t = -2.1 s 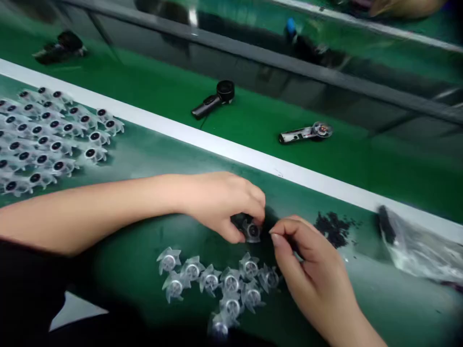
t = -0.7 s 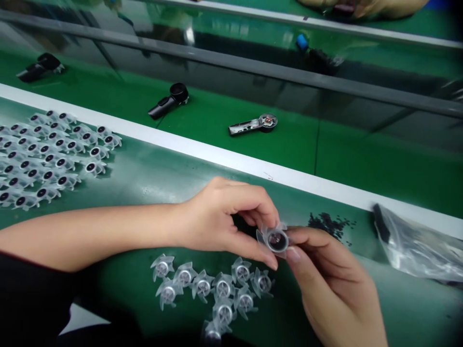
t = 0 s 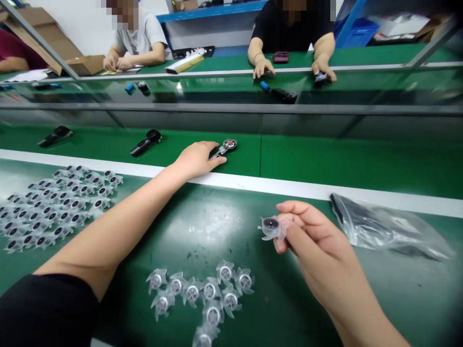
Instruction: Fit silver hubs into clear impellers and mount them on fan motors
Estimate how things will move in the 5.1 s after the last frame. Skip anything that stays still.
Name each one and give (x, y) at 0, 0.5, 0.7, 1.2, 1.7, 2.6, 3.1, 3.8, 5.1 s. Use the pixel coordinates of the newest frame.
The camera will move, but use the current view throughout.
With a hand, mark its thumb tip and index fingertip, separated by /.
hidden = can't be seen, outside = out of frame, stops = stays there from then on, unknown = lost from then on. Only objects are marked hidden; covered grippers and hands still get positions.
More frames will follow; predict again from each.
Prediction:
black handheld fan body: (223, 149) (275, 193) (280, 205) (285, 208) (286, 215) (266, 214) (260, 202) (234, 150) (152, 138)
clear impeller with silver hub: (273, 227) (287, 230) (295, 228) (297, 235) (296, 244) (278, 235) (270, 217) (240, 150) hidden
clear impeller with silver hub: (225, 272) (225, 272) (225, 272) (225, 272) (225, 272) (225, 272) (225, 272) (225, 272) (227, 236)
left hand: (224, 157)/(219, 149) (266, 212)/(288, 184) (267, 219)/(296, 197) (261, 219)/(303, 200) (254, 213)/(297, 206) (280, 249)/(262, 226) (285, 241)/(277, 230) (250, 164)/(243, 141) (223, 249)/(233, 238)
right hand: (282, 215)/(276, 212) (294, 219)/(305, 224) (300, 218)/(310, 217) (305, 216)/(315, 216) (302, 215)/(313, 214) (283, 221)/(285, 222) (290, 226)/(277, 205) (314, 215)/(309, 213) (280, 219)/(280, 227)

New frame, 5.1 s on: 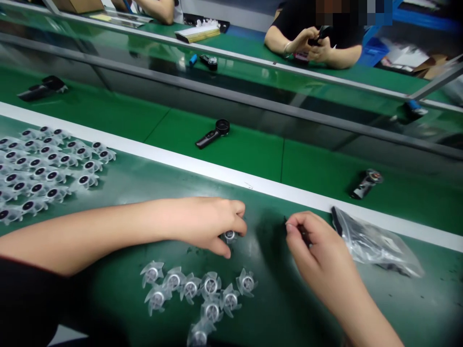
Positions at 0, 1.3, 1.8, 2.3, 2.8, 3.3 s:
black handheld fan body: (367, 183) (367, 183) (367, 183) (317, 167) (302, 227) (314, 237)
clear impeller with silver hub: (230, 234) (265, 229) (320, 220) (313, 222) (293, 238) (293, 246)
left hand: (227, 248)/(237, 238) (264, 253)/(262, 219) (320, 176)/(300, 172) (302, 184)/(301, 174) (272, 234)/(308, 211) (275, 236)/(315, 217)
right hand: (289, 226)/(288, 234) (282, 242)/(279, 231) (337, 219)/(319, 221) (328, 227)/(315, 227) (302, 232)/(305, 233) (302, 237)/(307, 231)

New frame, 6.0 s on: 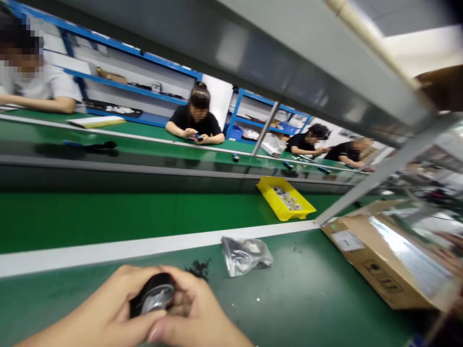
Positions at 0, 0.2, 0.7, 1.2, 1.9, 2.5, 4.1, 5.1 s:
black handheld fan body: (150, 292) (138, 291) (119, 205) outside stops
yellow plastic bin: (286, 199) (286, 199) (286, 199) (246, 212) (136, 249) (136, 250) (117, 251) (330, 198)
batch of clear impellers: (287, 199) (287, 199) (287, 199) (249, 211) (135, 247) (115, 270) outside outside
left hand: (168, 318)/(174, 301) (168, 314)/(173, 300) (141, 219)/(139, 198) (120, 209)/(122, 193) (2, 293)/(71, 234) outside/(1, 265) outside/(22, 260) unknown
right hand: outside/(153, 275) (150, 340)/(160, 271) (241, 230)/(248, 222) unknown

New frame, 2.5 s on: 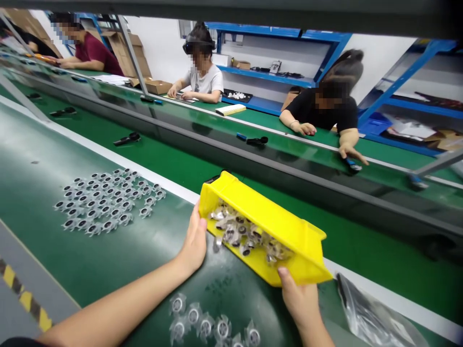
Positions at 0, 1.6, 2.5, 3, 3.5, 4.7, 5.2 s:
yellow plastic bin: (262, 231) (254, 226) outside hidden hidden hidden hidden
batch of clear impellers: (246, 236) (233, 275) stops
left hand: (203, 217)/(202, 199) (180, 202)/(209, 201) unknown
right hand: (277, 261)/(288, 243) (269, 269)/(284, 240) unknown

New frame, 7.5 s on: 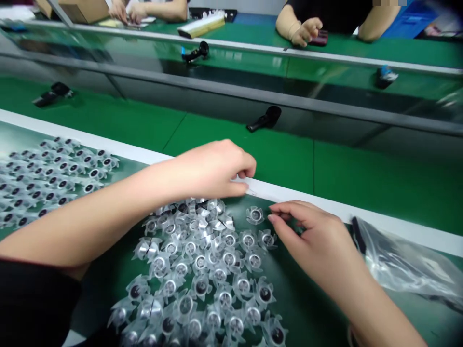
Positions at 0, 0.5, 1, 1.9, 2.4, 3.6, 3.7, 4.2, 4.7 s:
black handheld fan body: (264, 120) (263, 108) (282, 103) hidden hidden (261, 138) (249, 142) (227, 137) (227, 137)
clear impeller with silver hub: (255, 214) (262, 216) (336, 216) (339, 223) (352, 241) hidden hidden hidden hidden
clear impeller with silver hub: (267, 238) (267, 238) (267, 238) (267, 238) (267, 238) (267, 238) (267, 238) (286, 251) (326, 279)
left hand: (247, 183)/(250, 182) (266, 127)/(258, 116) (272, 114)/(270, 117) (274, 232)/(292, 219) (275, 237)/(319, 173) (243, 151)/(255, 127) (238, 151)/(245, 129) (276, 250)/(277, 237) (343, 330)/(350, 265)
right hand: (272, 215)/(267, 210) (264, 219)/(261, 211) (328, 227)/(320, 198) (329, 242)/(346, 219) (336, 247)/(362, 232) (317, 252)/(311, 246) (307, 261)/(300, 254) (300, 253)/(286, 258) (338, 293)/(337, 296)

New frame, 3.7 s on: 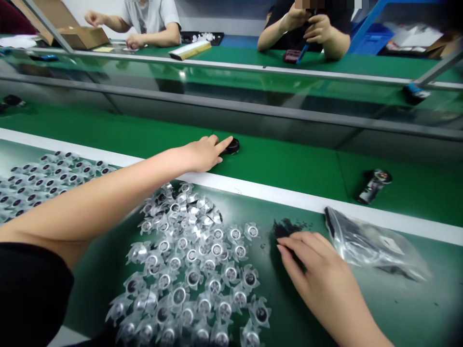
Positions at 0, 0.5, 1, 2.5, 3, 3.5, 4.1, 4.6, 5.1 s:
black handheld fan body: (229, 147) (203, 143) stops
black handheld fan body: (374, 186) (374, 186) (374, 186) (303, 162) (292, 187) (299, 226) (314, 233) (309, 239) (268, 158)
clear impeller with silver hub: (251, 230) (263, 236) (284, 247) (447, 248) (394, 250) (337, 254) (334, 257) hidden hidden
left hand: (224, 156)/(230, 137) (259, 239)/(261, 229) (293, 280)/(303, 236) (330, 170)/(311, 152) (323, 210)/(309, 179) (300, 245)/(337, 211) (304, 251)/(338, 229) (313, 267)/(330, 238) (252, 165)/(282, 150)
right hand: (286, 246)/(280, 241) (280, 240)/(269, 247) (297, 260)/(294, 260) outside/(422, 242) (385, 264)/(402, 235) (320, 269)/(350, 262) (316, 260)/(344, 267) (315, 264)/(337, 263) (324, 230)/(301, 228)

